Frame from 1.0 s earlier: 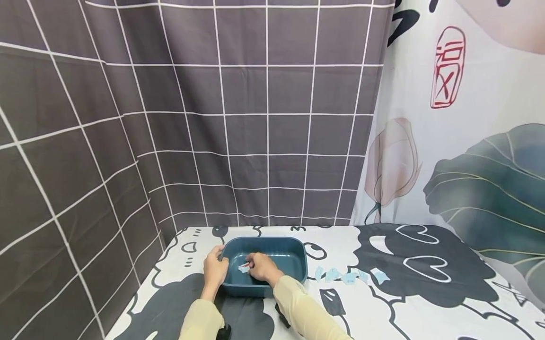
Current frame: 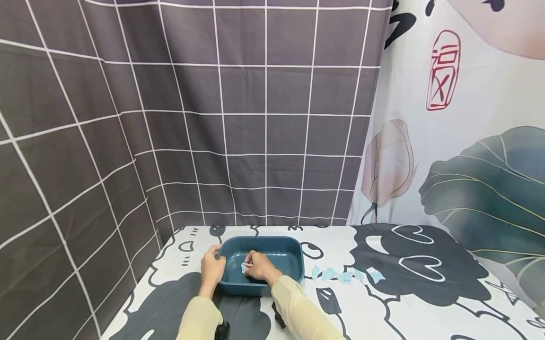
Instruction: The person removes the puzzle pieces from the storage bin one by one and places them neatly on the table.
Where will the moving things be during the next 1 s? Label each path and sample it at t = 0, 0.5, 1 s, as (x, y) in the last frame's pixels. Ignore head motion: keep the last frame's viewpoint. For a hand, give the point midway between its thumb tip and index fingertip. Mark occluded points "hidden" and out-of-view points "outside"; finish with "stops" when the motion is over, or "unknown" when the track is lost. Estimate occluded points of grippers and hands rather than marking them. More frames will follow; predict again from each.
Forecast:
light blue puzzle piece: (245, 267) (255, 249) (305, 246)
right hand: (249, 272) (257, 252) (304, 242)

